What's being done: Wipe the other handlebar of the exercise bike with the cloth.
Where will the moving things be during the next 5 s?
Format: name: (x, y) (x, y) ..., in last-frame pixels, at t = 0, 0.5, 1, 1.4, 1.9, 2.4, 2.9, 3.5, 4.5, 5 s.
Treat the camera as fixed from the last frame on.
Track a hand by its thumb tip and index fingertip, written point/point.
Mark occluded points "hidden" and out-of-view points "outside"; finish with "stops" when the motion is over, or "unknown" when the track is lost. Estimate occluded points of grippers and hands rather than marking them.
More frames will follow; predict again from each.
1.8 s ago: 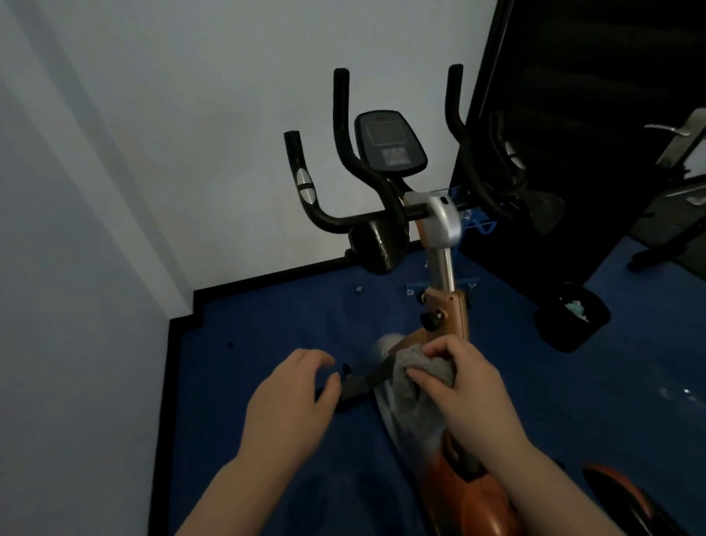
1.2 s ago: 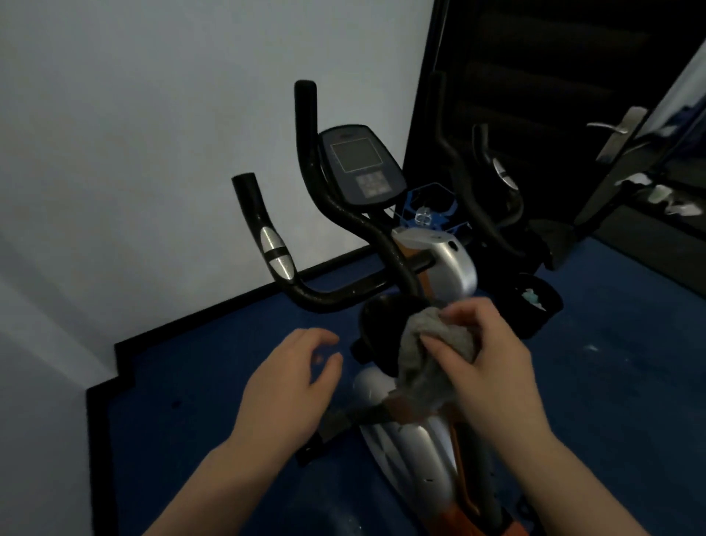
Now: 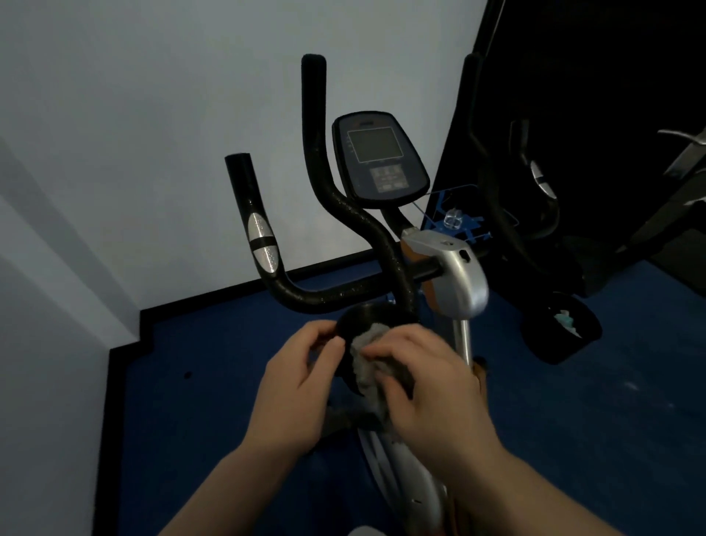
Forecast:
gray cloth: (373, 367) (360, 297) (394, 360) (398, 336) (361, 381) (398, 359) (429, 318) (408, 289) (406, 285) (386, 207)
left hand: (338, 338)/(354, 330) (337, 337)/(357, 331) (337, 338)/(356, 340) (336, 338)/(355, 340) (337, 338)/(355, 342) (345, 334)/(351, 301) (382, 278)/(381, 255) (368, 279)/(364, 260) (359, 281)/(360, 267) (356, 282)/(357, 264)
right hand: (380, 368)/(364, 345) (363, 344)/(348, 308) (399, 343)/(386, 321) (410, 342)/(404, 315) (364, 373)/(361, 354) (418, 342)/(418, 315) (419, 334)/(421, 319) (403, 284)/(405, 273) (401, 288)/(403, 276) (393, 201)/(391, 189)

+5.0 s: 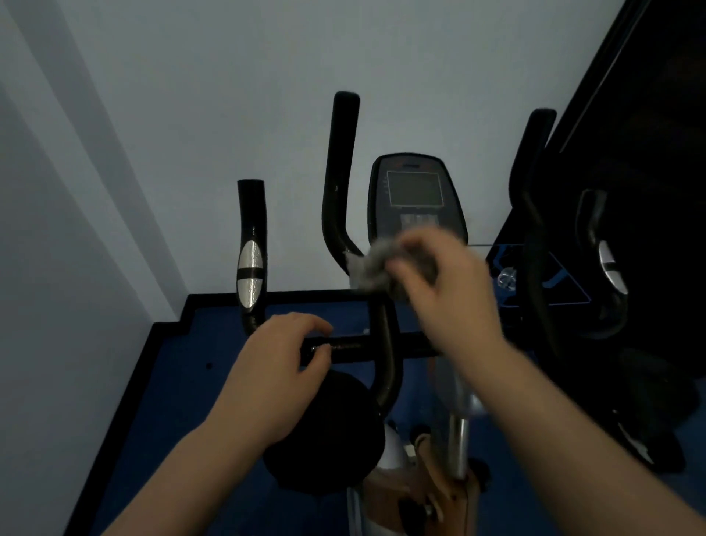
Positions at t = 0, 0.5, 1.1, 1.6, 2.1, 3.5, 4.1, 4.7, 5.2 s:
gray cloth: (381, 267) (384, 320) (390, 318) (347, 198) (329, 228) (376, 141) (341, 162) (321, 166) (337, 252)
left hand: (329, 343)/(338, 321) (331, 343)/(343, 329) (333, 349)/(347, 332) (265, 209)/(277, 186) (278, 182)/(282, 166) (279, 192)/(280, 169) (278, 189)/(283, 172) (279, 196)/(280, 170) (317, 259)/(317, 224)
right hand: (390, 262)/(390, 249) (380, 335)/(383, 321) (380, 328)/(391, 299) (349, 178)/(352, 162) (332, 250)/(334, 216) (387, 115)/(389, 97) (345, 159)/(343, 167) (327, 175)/(327, 170) (348, 256)/(332, 246)

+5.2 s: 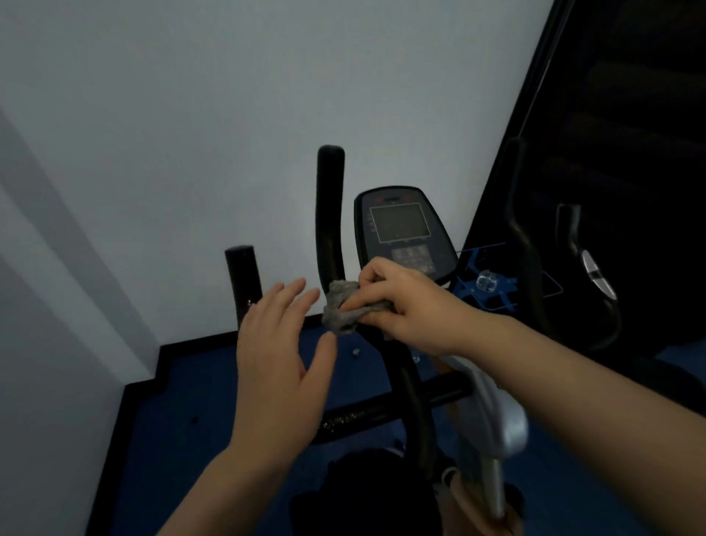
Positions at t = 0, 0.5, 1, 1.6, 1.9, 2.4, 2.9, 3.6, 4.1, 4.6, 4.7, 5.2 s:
gray cloth: (343, 309) (451, 448) (457, 412) (370, 395) (330, 405) (265, 403) (249, 301) (224, 264) (237, 281) (248, 300) (259, 311) (262, 359)
left hand: (330, 330)/(321, 287) (387, 420)/(372, 377) (380, 418)/(367, 392) (319, 480)/(312, 427) (258, 464)/(258, 421) (224, 400)/(231, 369) (229, 329)/(233, 287) (230, 336)/(233, 294) (221, 347)/(237, 303) (230, 356)/(242, 312) (230, 361)/(241, 319) (251, 365)/(238, 316)
right hand: (355, 313)/(337, 303) (443, 443)/(431, 432) (459, 385)/(439, 374) (388, 431)/(359, 398) (310, 437)/(288, 422) (252, 403)/(263, 387) (243, 298)/(241, 283) (228, 259)/(215, 229) (245, 290)/(240, 315) (251, 314)/(251, 351) (245, 321)/(253, 341) (248, 379)/(271, 399)

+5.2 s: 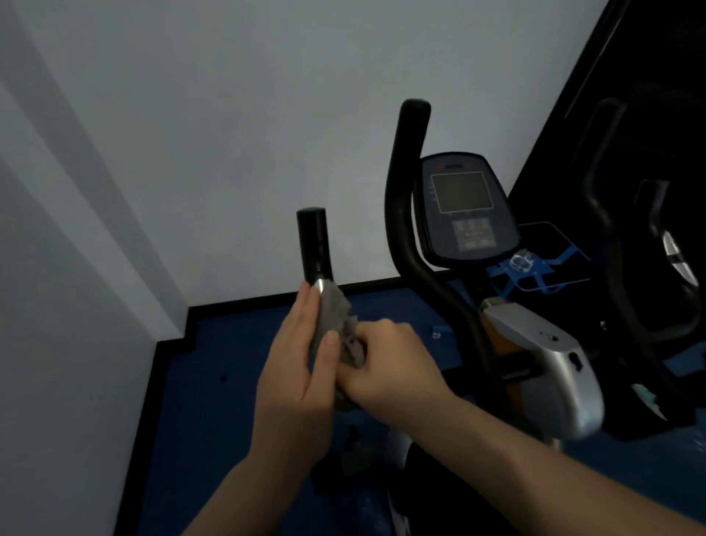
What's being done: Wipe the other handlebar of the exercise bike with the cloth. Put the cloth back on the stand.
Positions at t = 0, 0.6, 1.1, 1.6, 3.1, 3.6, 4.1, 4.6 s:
gray cloth: (336, 326) (392, 399) (358, 394) (317, 257) hidden hidden hidden hidden
left hand: (332, 331)/(314, 281) (371, 383)/(339, 322) (333, 374)/(326, 329) (312, 288)/(303, 246) unknown
right hand: (324, 345)/(345, 367) (400, 400)/(408, 398) (344, 400)/(362, 388) (309, 251)/(314, 254) unknown

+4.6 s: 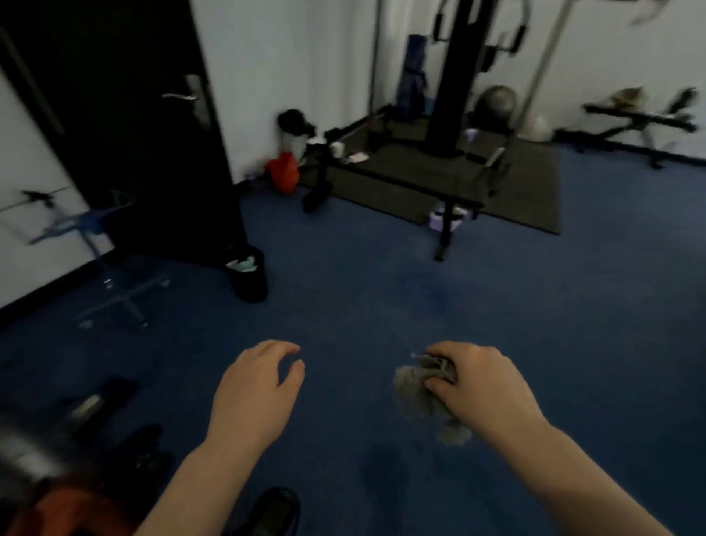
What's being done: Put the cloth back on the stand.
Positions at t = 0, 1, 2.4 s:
gray cloth: (425, 392) (300, 181) (108, 154)
left hand: (301, 355)/(302, 339) (243, 177)/(237, 176) (68, 158)/(66, 161)
right hand: (429, 377)/(419, 357) (297, 174)/(288, 169) (111, 152)/(106, 146)

